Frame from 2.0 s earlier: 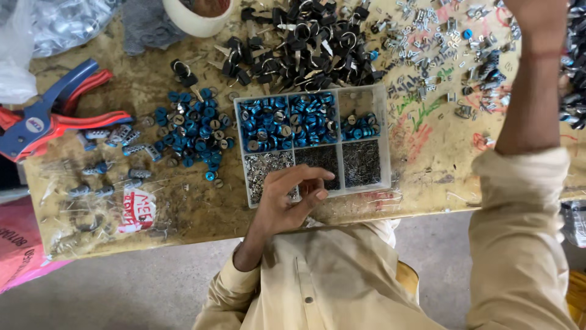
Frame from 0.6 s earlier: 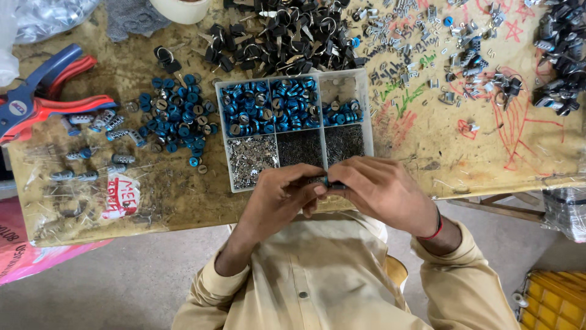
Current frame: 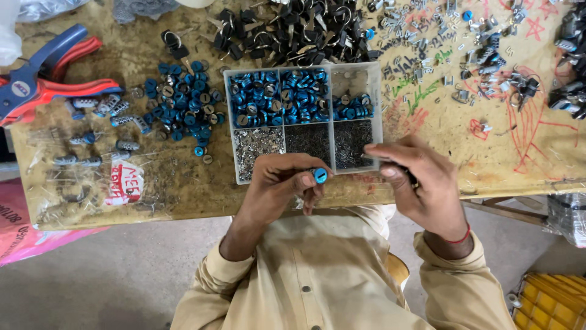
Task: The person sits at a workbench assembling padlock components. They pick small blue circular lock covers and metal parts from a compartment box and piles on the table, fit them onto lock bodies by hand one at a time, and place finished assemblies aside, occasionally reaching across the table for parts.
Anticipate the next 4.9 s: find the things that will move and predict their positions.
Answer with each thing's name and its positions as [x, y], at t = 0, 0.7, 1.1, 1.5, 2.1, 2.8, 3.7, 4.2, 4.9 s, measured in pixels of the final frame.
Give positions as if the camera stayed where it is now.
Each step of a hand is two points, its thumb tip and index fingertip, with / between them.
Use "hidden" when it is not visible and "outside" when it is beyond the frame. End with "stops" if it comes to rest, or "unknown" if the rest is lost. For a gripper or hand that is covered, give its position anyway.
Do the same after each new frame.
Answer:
grey lock cylinder: [316, 178] [255, 167] [238, 165] [220, 163] [197, 160] [304, 166] [317, 173] [309, 174] [310, 172]
pair of black-headed keys on a ring: [406, 174] hidden hidden hidden [238, 71] [433, 108] stops
blue round lock cover: [320, 175] [255, 164] [190, 148] hidden hidden hidden hidden hidden hidden
left hand: [313, 176]/[326, 172] [255, 170]/[268, 155] [188, 154]/[194, 142] [156, 138]/[158, 126] [189, 161]/[205, 147] [302, 170]/[315, 162] [318, 176]/[321, 166] [305, 174]/[311, 170] [304, 172]/[313, 169]
right hand: [380, 165]/[374, 150] [300, 184]/[260, 159] [229, 172]/[189, 140] [188, 151]/[154, 120] [181, 85]/[188, 80] [348, 153]/[346, 136] [320, 179]/[326, 180] [355, 95]/[353, 89] [374, 96]/[368, 82]

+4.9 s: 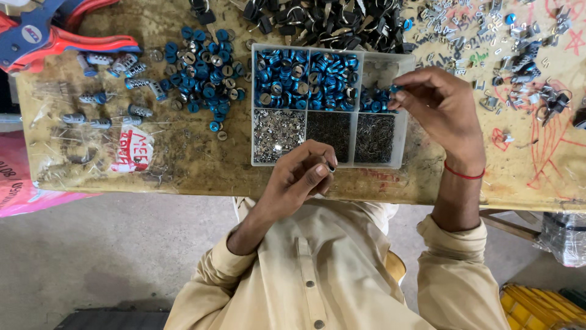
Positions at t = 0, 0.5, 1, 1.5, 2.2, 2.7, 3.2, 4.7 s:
grey lock cylinder: [330, 167] [338, 167] [342, 168] [345, 172] [346, 180] [355, 191] [350, 178] [334, 171]
shiny blue round lock cover: [395, 90] [395, 120] [354, 166] [360, 162] hidden hidden [354, 176] [338, 169]
left hand: [324, 167]/[332, 164] [332, 164]/[339, 162] [336, 167]/[344, 163] [339, 171]/[348, 166] [342, 178]/[347, 173] [353, 187]/[354, 182] [352, 179]/[358, 172] [329, 169]/[342, 166]
right hand: [402, 95]/[399, 80] [397, 130]/[399, 109] [364, 166]/[355, 152] [370, 156]/[365, 153] [361, 167]/[361, 166] [363, 179]/[364, 176] [360, 181]/[367, 151] [386, 183]/[362, 158]

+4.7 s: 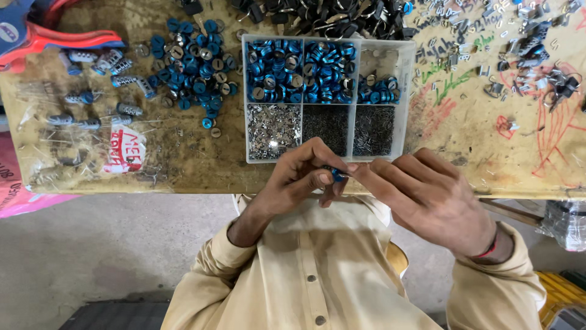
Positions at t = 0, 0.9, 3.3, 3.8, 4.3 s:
left hand: [328, 173]/[341, 168] [342, 170]/[349, 162] [346, 152]/[355, 145] [341, 158]/[350, 153] [354, 164]/[365, 142]
right hand: [386, 186]/[361, 162] [402, 181]/[357, 151] unknown

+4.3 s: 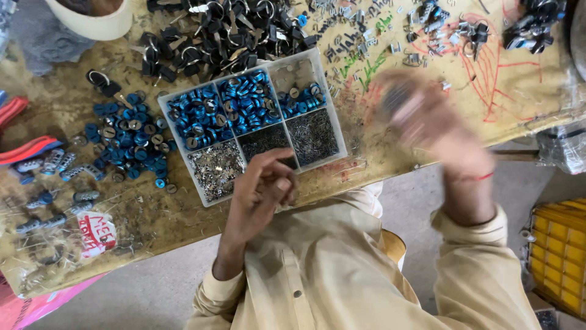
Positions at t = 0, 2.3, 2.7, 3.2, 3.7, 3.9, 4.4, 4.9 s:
blue-capped lock cylinder: hidden [282, 175] [285, 177] [296, 193] [256, 201] [270, 204] [286, 193] hidden
pair of black-headed keys on a ring: hidden [300, 176] [304, 176] [308, 195] [382, 143] [358, 146] [340, 179] [313, 203]
left hand: [290, 180]/[292, 157] [285, 181]/[291, 168] [287, 182]/[294, 171] [297, 195]/[304, 187] [248, 203]/[260, 192] [259, 206]/[272, 196] [276, 198]/[289, 181] [276, 194]/[288, 186]

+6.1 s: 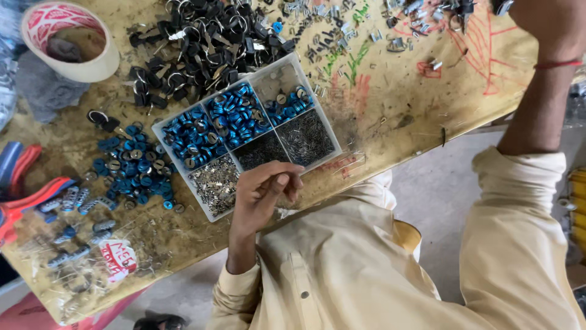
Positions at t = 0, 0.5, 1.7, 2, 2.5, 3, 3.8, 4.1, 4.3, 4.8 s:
pair of black-headed keys on a ring: hidden hidden hidden hidden hidden [533, 17] [511, 8] [505, 11] [483, 26] [477, 26]
left hand: [285, 175]/[298, 169] [294, 173]/[305, 164] [286, 179]/[295, 170] [288, 177]/[297, 169] [297, 175]/[307, 168] [302, 172]/[311, 163] [299, 175]/[308, 167] [299, 176]/[308, 167] [308, 180]/[318, 170] [306, 173]/[314, 163]

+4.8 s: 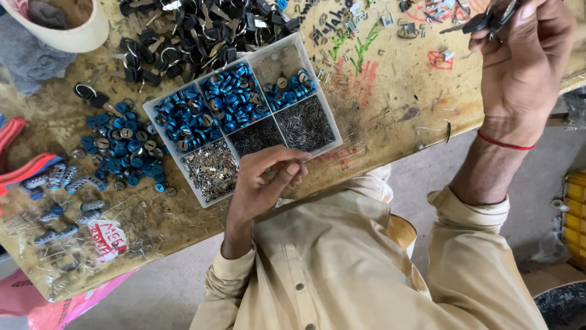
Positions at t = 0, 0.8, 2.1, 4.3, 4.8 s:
pair of black-headed keys on a ring: [490, 20] [481, 26] [333, 142] hidden hidden
blue-capped lock cylinder: hidden hidden [319, 142] [248, 175] hidden
left hand: [298, 166]/[307, 156] [300, 165]/[309, 155] [317, 149]/[331, 122] [242, 184]/[268, 164] [293, 166]/[301, 146]
right hand: [530, 12]/[505, 32] [520, 15]/[488, 46] [377, 118]/[372, 114] unknown

